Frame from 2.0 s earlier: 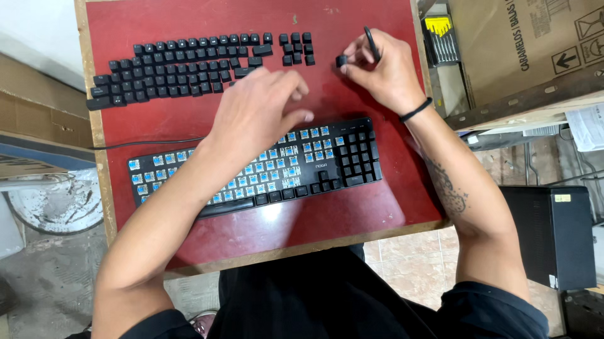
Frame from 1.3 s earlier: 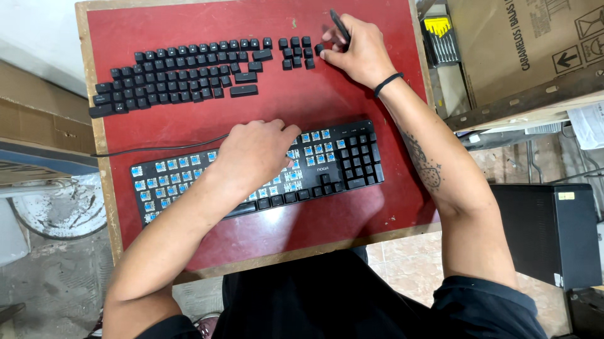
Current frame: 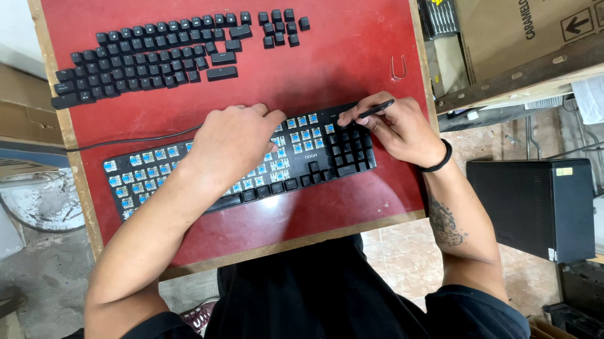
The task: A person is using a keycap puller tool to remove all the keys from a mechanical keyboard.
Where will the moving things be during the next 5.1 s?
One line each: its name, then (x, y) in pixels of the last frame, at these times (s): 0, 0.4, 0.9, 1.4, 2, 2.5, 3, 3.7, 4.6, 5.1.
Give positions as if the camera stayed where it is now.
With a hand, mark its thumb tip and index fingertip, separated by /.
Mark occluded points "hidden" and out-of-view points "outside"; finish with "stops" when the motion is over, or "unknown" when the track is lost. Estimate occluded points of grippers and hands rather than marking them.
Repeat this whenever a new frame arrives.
black-handled wire keycap puller: (372, 110) (359, 113) (386, 96) (387, 93) (355, 110) (387, 96) (372, 91) (419, 63) (393, 71) (368, 91)
small black keycap: (341, 127) (341, 127) (344, 123) (329, 123) (339, 127) (358, 117) (355, 118) (389, 80) (369, 89) (354, 100)
left hand: (271, 146)/(277, 120) (270, 145)/(276, 120) (271, 145)/(277, 120) (325, 122)/(319, 123) (329, 126)/(328, 125) (333, 130)/(330, 132) (343, 125)/(345, 120) (339, 127)/(336, 126) (334, 123)/(331, 124) (350, 103)/(348, 91)
right hand: (355, 114)/(351, 113) (349, 120)/(348, 114) (364, 108)/(360, 105) (364, 110)/(366, 98) (348, 126)/(348, 110) (353, 124)/(355, 107) (343, 124)/(349, 104) (377, 88)/(386, 74) (362, 96)/(373, 79) (352, 103)/(357, 97)

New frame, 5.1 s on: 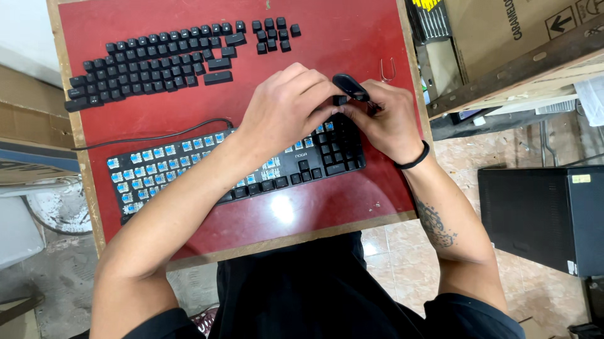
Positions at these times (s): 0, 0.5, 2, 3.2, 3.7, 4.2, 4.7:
black-handled wire keycap puller: (356, 92) (338, 93) (313, 20) (314, 17) (309, 19) outside (376, 101)
small black keycap: (339, 100) (321, 109) (310, 30) (313, 28) (311, 28) stops
left hand: (336, 104)/(334, 92) (312, 111)/(309, 112) (286, 149)/(293, 121) (286, 153)/(293, 125) (285, 155)/(293, 125) (286, 160)/(297, 130) (316, 173)/(323, 139)
right hand: (341, 104)/(345, 99) (327, 109)/(329, 100) (306, 41)/(308, 24) (314, 37)/(319, 26) (306, 38)/(312, 27) (361, 13)/(346, 15) (364, 110)/(357, 103)

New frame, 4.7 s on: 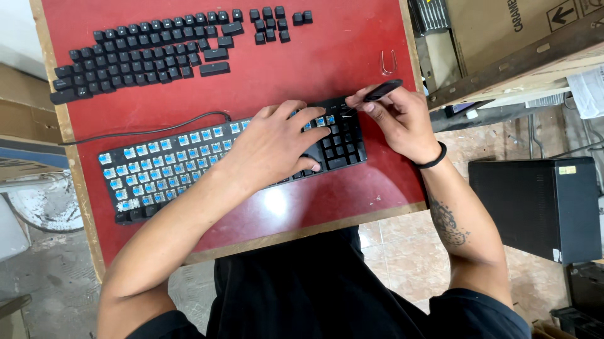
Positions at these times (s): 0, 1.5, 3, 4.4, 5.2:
black-handled wire keycap puller: (377, 94) (380, 86) (355, 37) (371, 6) (370, 99)
small black keycap: (343, 118) (348, 105) (337, 44) (317, 15) (317, 15)
left hand: (314, 168)/(322, 133) (316, 166)/(322, 132) (302, 127)/(293, 111) (292, 145)/(287, 111) (331, 162)/(330, 124)
right hand: (364, 103)/(357, 96) (366, 96)/(357, 95) (338, 55)/(343, 42) (382, 23)/(366, 22) (363, 105)/(357, 100)

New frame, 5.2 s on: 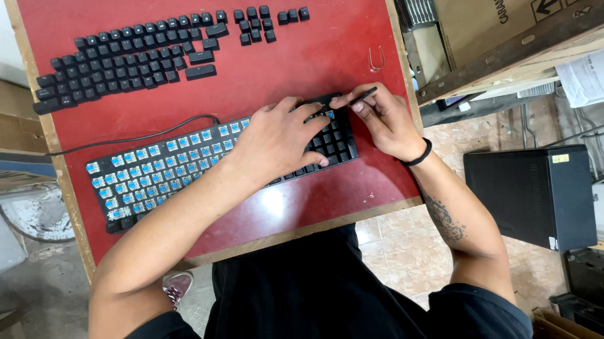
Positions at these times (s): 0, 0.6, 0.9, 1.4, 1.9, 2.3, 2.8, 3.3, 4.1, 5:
black-handled wire keycap puller: (360, 97) (366, 93) (392, 78) (375, 64) (346, 105) (351, 31) (328, 6) (327, 4) (371, 67) (336, 114)
small black keycap: (341, 111) (341, 111) (351, 94) (334, 117) (322, 122) (330, 37) (315, 14) stops
left hand: (324, 161)/(322, 123) (324, 159)/(325, 118) (324, 158)/(325, 117) (329, 115)/(325, 106) (313, 112)/(300, 127) (297, 136)/(290, 114) (292, 147)/(284, 115) (293, 148)/(284, 114) (297, 149)/(291, 120) (290, 149)/(290, 125)
right hand: (352, 103)/(347, 98) (357, 99)/(350, 94) (384, 84)/(378, 76) (368, 85)/(361, 76) (328, 129)/(324, 95) (334, 45)/(336, 36) (323, 17)/(326, 12) (321, 15)/(325, 11) (354, 82)/(352, 70) (324, 120)/(318, 118)

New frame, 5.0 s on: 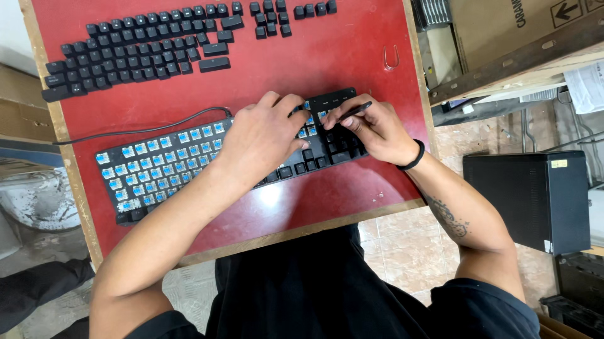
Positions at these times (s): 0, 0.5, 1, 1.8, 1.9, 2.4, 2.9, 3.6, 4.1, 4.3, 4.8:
black-handled wire keycap puller: (352, 112) (380, 64) (387, 63) (346, 103) (346, 100) (388, 66) (384, 71) (385, 54) (372, 93) (362, 99) (364, 106)
small black keycap: (327, 129) (331, 117) (321, 111) (327, 117) (328, 115) (302, 70) (303, 30) stops
left hand: (302, 145)/(303, 121) (324, 121)/(317, 106) (316, 113)/(317, 112) (320, 114)/(319, 115) (323, 113)/(319, 114) (293, 58)/(294, 68) (300, 21)/(297, 28) (318, 45)/(309, 41) (321, 150)/(320, 115) (317, 149)/(317, 115) (316, 147)/(317, 115)
right hand: (340, 117)/(333, 115) (371, 82)/(364, 69) (377, 76)/(371, 63) (317, 125)/(327, 115) (319, 122)/(326, 111) (363, 72)/(362, 63) (360, 76)/(361, 71) (393, 65)/(381, 61) (364, 99)/(358, 90) (357, 103)/(352, 93) (354, 108)/(347, 106)

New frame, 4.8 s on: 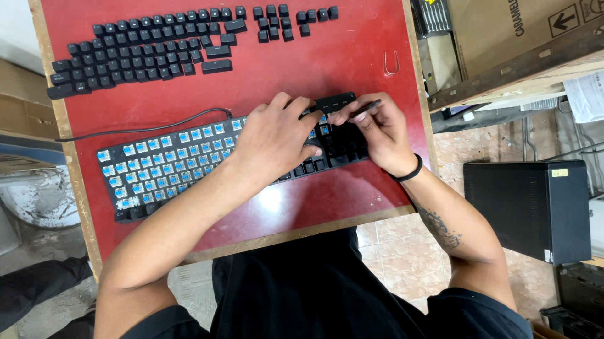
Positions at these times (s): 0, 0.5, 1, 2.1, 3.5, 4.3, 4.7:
black-handled wire keycap puller: (361, 110) (388, 91) (405, 111) (372, 118) (433, 103) (432, 102) (409, 118)
small black keycap: (337, 128) (338, 120) (330, 126) (339, 132) (389, 101) (387, 100) (367, 115)
left hand: (314, 150)/(315, 118) (330, 129)/(325, 110) (331, 131)/(329, 121) (326, 130)/(324, 129) (331, 126)/(332, 124) (330, 129)/(326, 131) (333, 129)/(327, 121)
right hand: (351, 112)/(345, 110) (387, 95)/(385, 84) (401, 111)/(407, 108) (332, 135)/(336, 119) (384, 107)/(388, 94) (383, 106)/(386, 94) (360, 125)/(370, 107)

